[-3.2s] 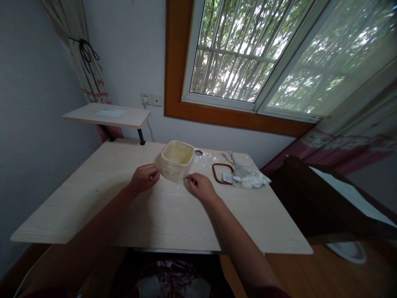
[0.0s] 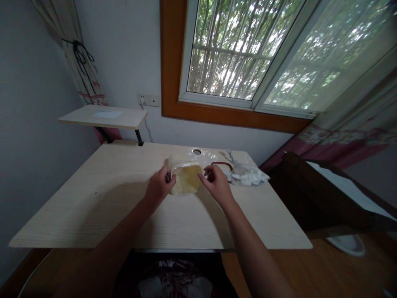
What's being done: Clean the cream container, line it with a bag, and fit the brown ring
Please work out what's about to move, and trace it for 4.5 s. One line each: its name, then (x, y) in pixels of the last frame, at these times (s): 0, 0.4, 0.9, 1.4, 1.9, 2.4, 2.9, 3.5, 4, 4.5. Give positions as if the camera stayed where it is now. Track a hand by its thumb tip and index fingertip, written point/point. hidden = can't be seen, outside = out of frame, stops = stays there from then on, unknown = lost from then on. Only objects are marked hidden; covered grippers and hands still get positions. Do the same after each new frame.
cream plastic container: (185, 178) (178, 175) (170, 178) (169, 182) (167, 184) (170, 184) stops
clear plastic liner bag: (185, 176) (176, 173) (170, 177) (168, 180) (167, 180) (169, 181) stops
left hand: (174, 176)/(169, 179) (162, 169)/(160, 171) (173, 167)/(174, 168) (176, 164)/(175, 163) (167, 155)/(170, 154) (170, 162)/(174, 159) (170, 165)/(171, 160) (161, 165)/(165, 161) (162, 169)/(158, 169) (157, 165)/(156, 167)
right hand: (200, 175)/(204, 172) (192, 175)/(194, 176) (184, 178)/(185, 178) (184, 181)/(184, 181) (185, 182)/(184, 183) (187, 181)/(187, 180) (188, 179)/(189, 179) stops

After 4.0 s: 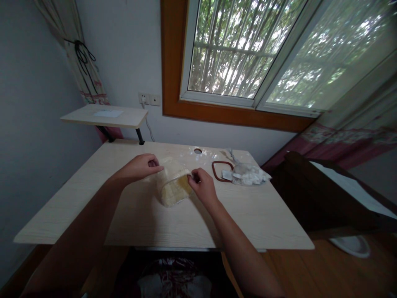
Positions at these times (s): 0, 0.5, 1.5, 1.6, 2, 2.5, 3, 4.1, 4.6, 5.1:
cream plastic container: (174, 183) (173, 182) (175, 181) (175, 181) (176, 180) (177, 175) (177, 177) (178, 177) (177, 172) (182, 171)
clear plastic liner bag: (172, 180) (171, 179) (173, 179) (173, 179) (175, 180) (176, 178) (176, 181) (177, 181) (177, 174) (181, 172)
left hand: (162, 168)/(158, 168) (157, 164)/(156, 166) (156, 166)/(155, 167) (156, 165)/(154, 167) (152, 155)/(159, 151) (166, 156)/(172, 154) (167, 158)/(171, 159) (165, 159)/(163, 156) (164, 165)/(162, 148) (169, 169)/(165, 158)
right hand: (190, 177)/(191, 178) (190, 177)/(191, 178) (191, 174)/(194, 175) (192, 173)/(194, 175) (191, 170)/(194, 172) (190, 160)/(195, 164) (191, 162)/(186, 163) (191, 161)/(190, 162) (192, 160)/(192, 161) (199, 162)/(195, 159)

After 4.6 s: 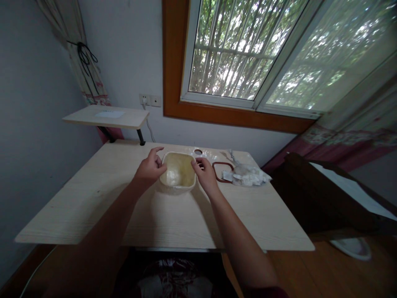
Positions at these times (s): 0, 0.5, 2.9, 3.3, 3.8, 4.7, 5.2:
cream plastic container: (178, 172) (183, 171) (189, 176) (189, 174) (185, 170) (169, 164) (168, 166)
clear plastic liner bag: (177, 175) (182, 172) (188, 176) (188, 174) (184, 171) (168, 166) (167, 167)
left hand: (165, 165)/(164, 149) (170, 169)/(166, 159) (178, 177)/(173, 181) (179, 173)/(173, 178) (174, 166)/(167, 172) (158, 157)/(153, 164) (157, 158)/(156, 160)
right hand: (193, 161)/(193, 162) (200, 163)/(196, 160) (183, 171)/(179, 169) (176, 183)/(173, 184) (186, 178)/(177, 173) (184, 182)/(178, 178) (181, 182)/(177, 179)

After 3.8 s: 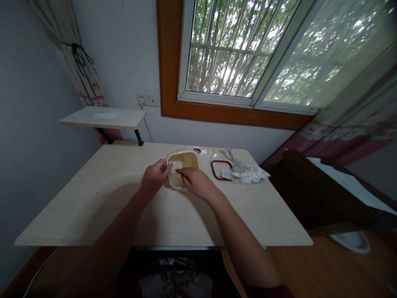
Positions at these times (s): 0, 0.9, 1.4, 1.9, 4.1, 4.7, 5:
cream plastic container: (183, 169) (167, 164) (166, 165) (166, 164) (167, 167) stops
clear plastic liner bag: (182, 170) (166, 166) (165, 167) (165, 164) (167, 167) stops
left hand: (171, 165)/(165, 172) (156, 156)/(150, 164) (154, 158)/(153, 160) (167, 182)/(168, 182) (178, 173)/(178, 172) unknown

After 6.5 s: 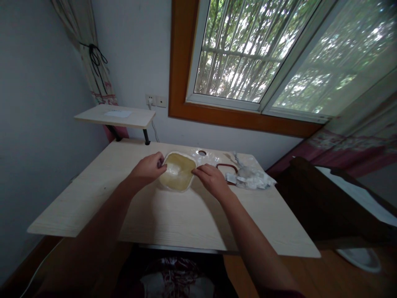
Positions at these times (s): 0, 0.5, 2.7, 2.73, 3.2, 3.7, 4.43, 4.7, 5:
cream plastic container: (178, 171) (186, 171) (193, 171) (193, 171) (193, 172) (193, 172) (180, 167) (176, 167) (176, 167)
clear plastic liner bag: (177, 173) (185, 172) (192, 171) (192, 171) (192, 172) (192, 172) (179, 169) (175, 169) (175, 169)
left hand: (166, 166)/(163, 165) (179, 169)/(172, 168) (185, 168)/(180, 170) (185, 168)/(181, 170) (185, 167)/(181, 171) (185, 167)/(180, 171) (168, 163)/(164, 167) (164, 162)/(160, 167) (163, 162)/(159, 165)
right hand: (197, 174)/(191, 171) (192, 176)/(185, 169) (181, 175)/(177, 175) (180, 177)/(176, 176) (177, 175)/(176, 175) (178, 175)/(176, 174) (194, 178)/(194, 162) (190, 186)/(189, 173) (191, 182)/(188, 179)

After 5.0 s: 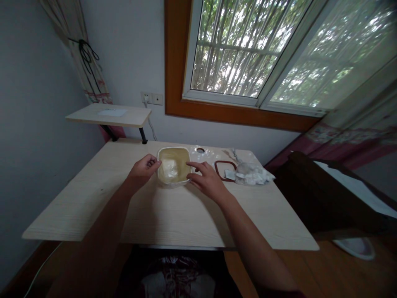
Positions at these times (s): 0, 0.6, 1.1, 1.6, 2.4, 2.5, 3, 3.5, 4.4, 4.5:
left hand: (161, 162)/(157, 164) (177, 187)/(176, 186) (175, 189)/(170, 186) (173, 184)/(173, 182) (167, 176)/(162, 180) (166, 175)/(165, 179) (179, 195)/(180, 186) (180, 191)/(174, 188) (167, 167)/(165, 164) (162, 162)/(159, 155)

